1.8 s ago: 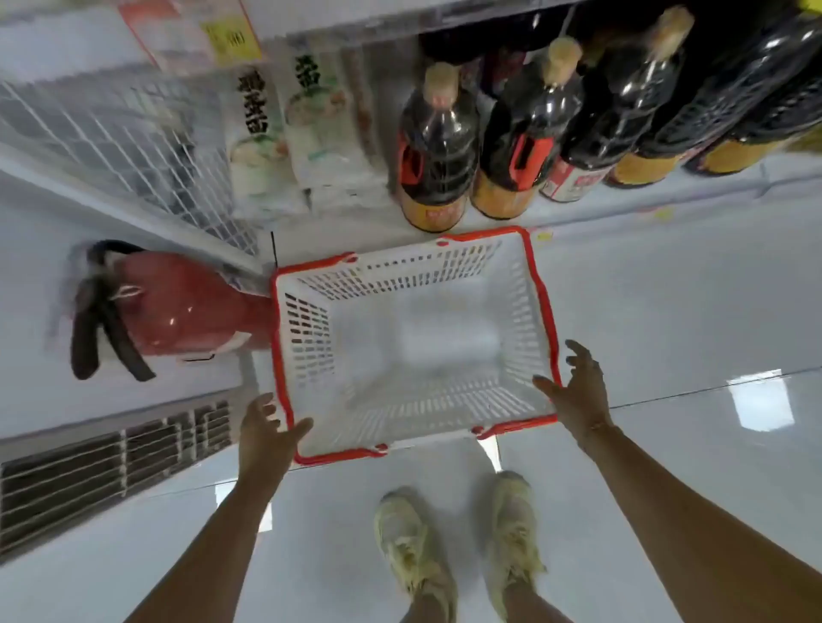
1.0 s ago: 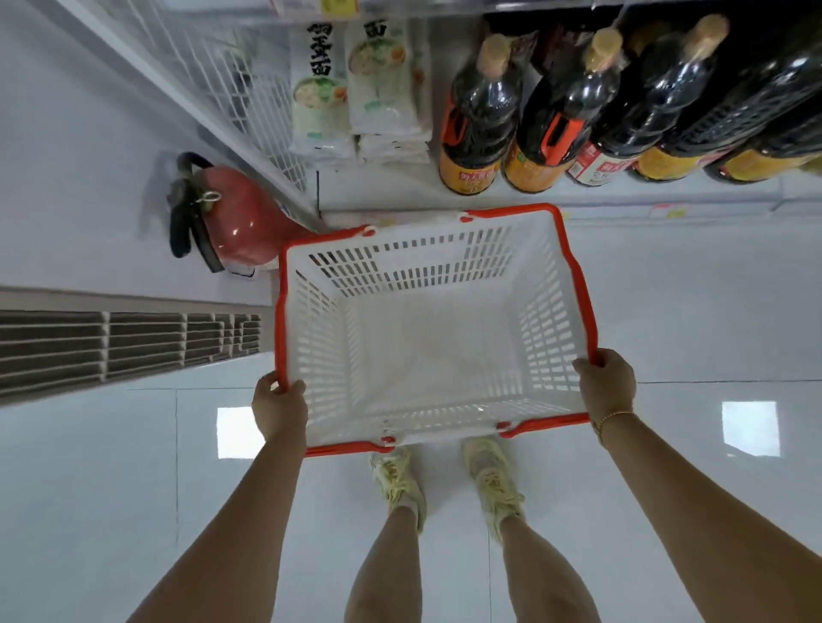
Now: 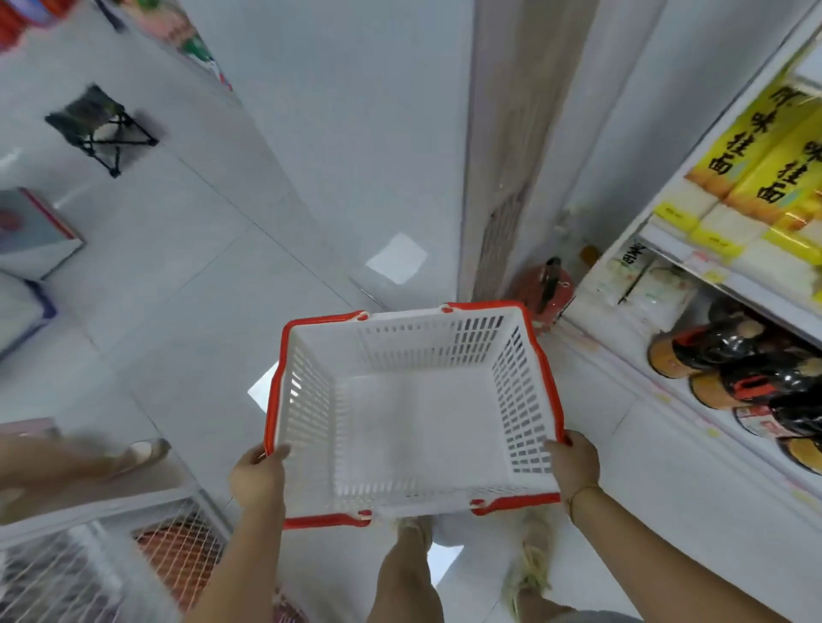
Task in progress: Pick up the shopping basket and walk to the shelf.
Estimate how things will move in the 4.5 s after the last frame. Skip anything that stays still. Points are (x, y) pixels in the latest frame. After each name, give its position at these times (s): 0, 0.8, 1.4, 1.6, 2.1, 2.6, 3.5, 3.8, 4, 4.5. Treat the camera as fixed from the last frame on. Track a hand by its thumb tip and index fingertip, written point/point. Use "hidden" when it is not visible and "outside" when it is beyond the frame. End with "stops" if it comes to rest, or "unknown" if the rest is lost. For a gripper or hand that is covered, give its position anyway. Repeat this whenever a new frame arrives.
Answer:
white shopping basket with red handles: (414, 414) (176, 248) (79, 154) (46, 123) (8, 30) outside outside outside outside outside
left hand: (289, 445)/(277, 442) (70, 320)/(57, 326) outside outside outside outside outside outside outside outside
right hand: (543, 442)/(542, 435) (308, 223)/(305, 222) (195, 135)/(191, 132) (159, 110)/(157, 106) (111, 21)/(106, 15) outside outside outside outside outside

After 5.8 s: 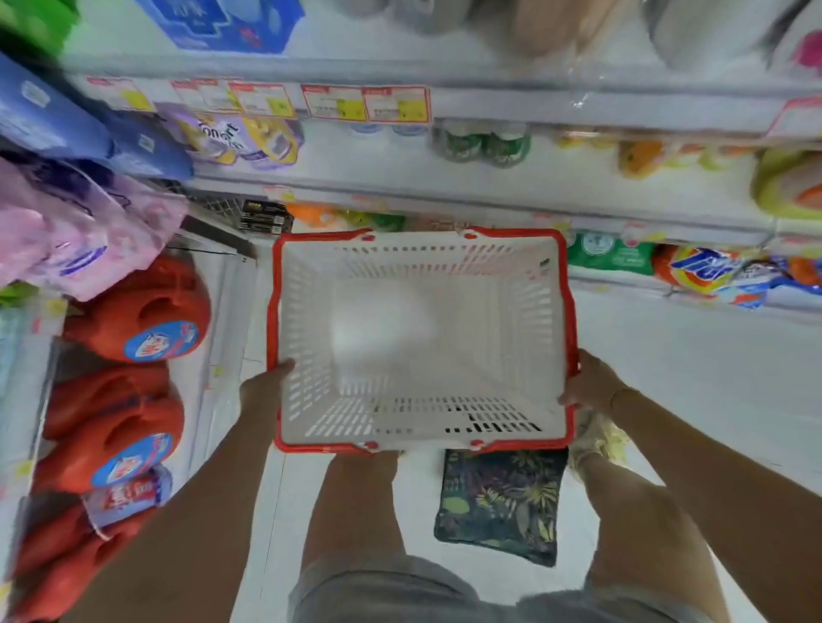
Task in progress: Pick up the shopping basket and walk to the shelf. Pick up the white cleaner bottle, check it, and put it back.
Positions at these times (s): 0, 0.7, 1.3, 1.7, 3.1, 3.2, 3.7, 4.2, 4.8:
white shopping basket with red handles: (421, 340) (501, 343) (499, 345) (503, 340) (485, 281) stops
twin pack of white cleaner bottles: (388, 128) (388, 128) (388, 128) (388, 128) (370, 78) (370, 86) (414, 182) (419, 244) (378, 228)
left hand: (300, 363)/(296, 378) (407, 358)/(405, 344) (417, 324)/(414, 321) (420, 322)/(416, 318) (360, 120)/(343, 87) (359, 127)/(343, 98) (384, 223)/(366, 207) (416, 320)/(384, 283) (349, 287)/(342, 246)
right hand: (558, 405)/(562, 361) (586, 395)/(593, 366) (579, 333)/(586, 327) (580, 329)/(590, 326) (468, 179)/(479, 187) (468, 181)/(478, 186) (441, 207)/(447, 181) (469, 285)/(470, 253) (414, 290)/(409, 288)

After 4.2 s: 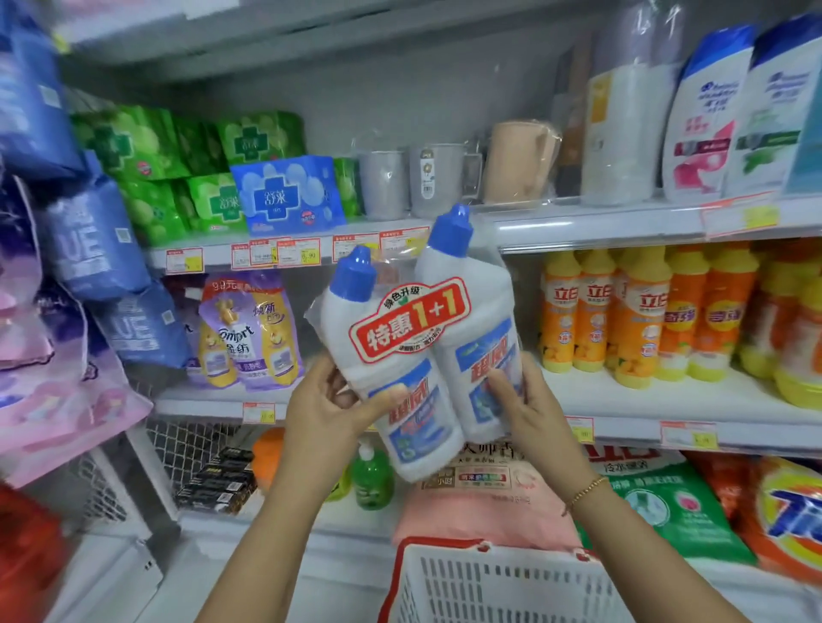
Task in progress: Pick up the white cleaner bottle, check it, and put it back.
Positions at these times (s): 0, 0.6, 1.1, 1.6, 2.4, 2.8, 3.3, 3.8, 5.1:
twin pack of white cleaner bottles: (421, 353) (376, 341) (391, 339) (406, 367) (353, 346) (389, 372) (373, 442) (341, 450) (309, 585)
left hand: (416, 400)/(377, 355) (331, 351)/(332, 339) (347, 354)/(328, 312) (354, 379)/(355, 354) (344, 375)/(318, 349) (344, 383)/(314, 341) (304, 402)/(327, 407) (267, 408)/(287, 419) (289, 601)/(288, 570)
right hand: (488, 375)/(482, 355) (409, 447)/(407, 378) (414, 447)/(444, 389) (474, 401)/(464, 384) (361, 457)/(382, 369) (399, 482)/(396, 435) (432, 482)/(397, 458) (397, 441)/(369, 452) (347, 552)/(352, 543)

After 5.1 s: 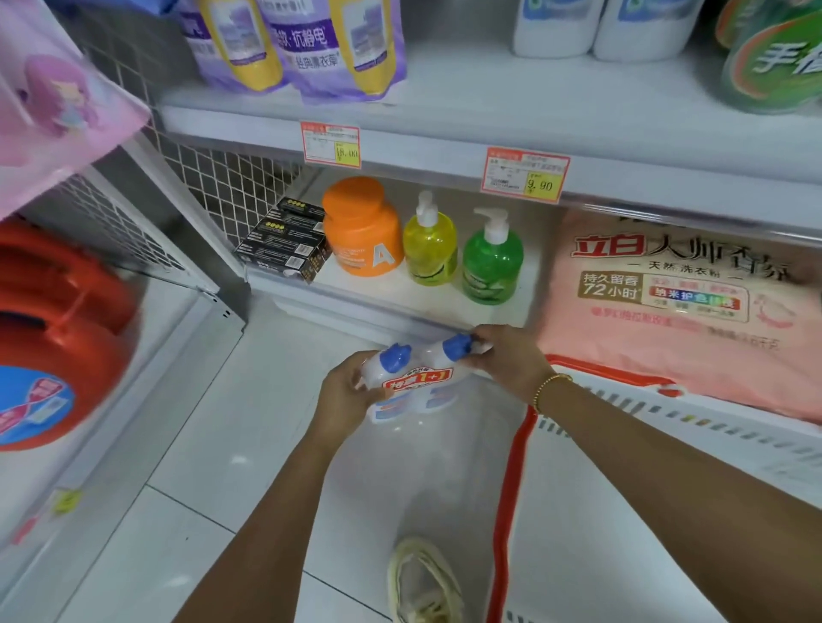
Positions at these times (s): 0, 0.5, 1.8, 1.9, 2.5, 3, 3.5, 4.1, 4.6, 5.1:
twin pack of white cleaner bottles: (604, 26) (604, 26) outside outside hidden hidden hidden hidden hidden hidden
left hand: (390, 394)/(386, 361) (421, 194)/(398, 243) (640, 3)/outside outside unknown
right hand: (462, 356)/(466, 344) (584, 189)/(591, 190) (744, 89)/(756, 84) (774, 69)/(796, 43) unknown

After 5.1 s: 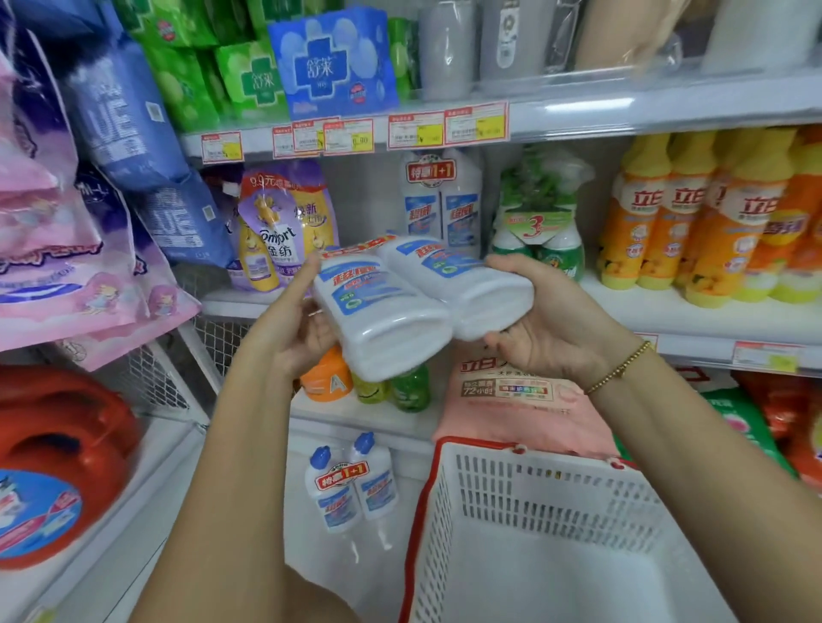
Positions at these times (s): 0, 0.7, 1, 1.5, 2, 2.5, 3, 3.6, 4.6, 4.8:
twin pack of white cleaner bottles: (414, 293) (364, 363) (357, 447) (364, 488) (347, 498) (356, 501) stops
twin pack of white cleaner bottles: (441, 199) (441, 199) (441, 199) (441, 199) (441, 199) (441, 199) (442, 196) (434, 215) (374, 227) (350, 224)
left hand: (322, 255)/(349, 279) (324, 345)/(321, 331) (340, 450)/(321, 428) (357, 499)/(340, 485) (320, 504)/(317, 488) (375, 272)/(372, 263) (426, 213)/(408, 205) (414, 263)/(399, 234) (385, 265)/(362, 244) (372, 256)/(350, 241)
right hand: (483, 264)/(439, 287) (417, 420)/(406, 409) (417, 447)/(415, 441) (433, 479)/(433, 474) (427, 455)/(424, 453) (477, 292)/(474, 281) (448, 287)/(459, 299) (460, 268)/(463, 259) (474, 235)/(486, 215) (403, 296)/(445, 219)

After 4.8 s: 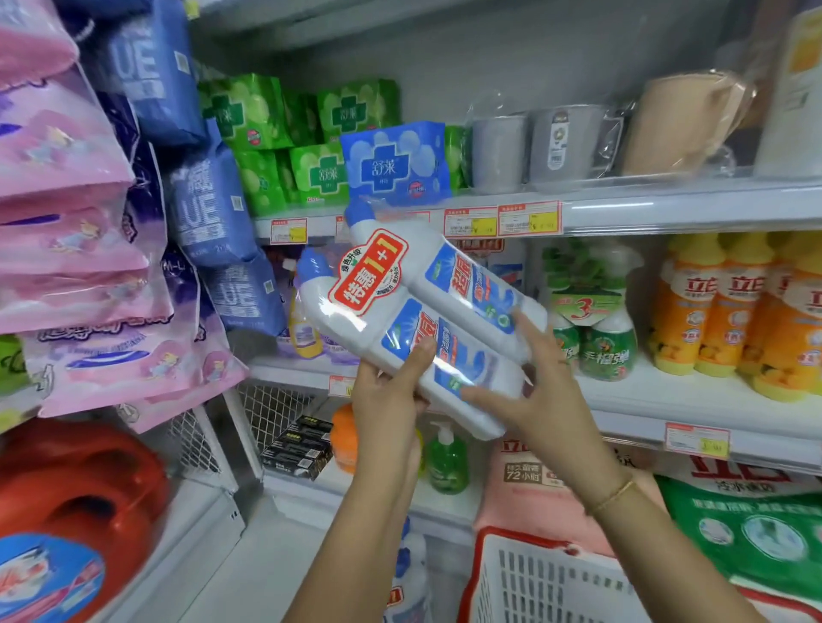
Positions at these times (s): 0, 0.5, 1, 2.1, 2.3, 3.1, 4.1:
twin pack of white cleaner bottles: (421, 319) (451, 304) (460, 321) (447, 346) (424, 346) (351, 515) outside
left hand: (435, 344)/(411, 327) (418, 315)/(405, 304) (440, 345)/(421, 321) (376, 322)/(397, 317) (350, 310)/(366, 314) (333, 501)/(322, 453) outside
right hand: (465, 386)/(505, 309) (493, 397)/(509, 336) (551, 347)/(526, 327) (509, 385)/(472, 376) (476, 314)/(446, 344) (412, 488)/(404, 472) (411, 620)/(413, 607)

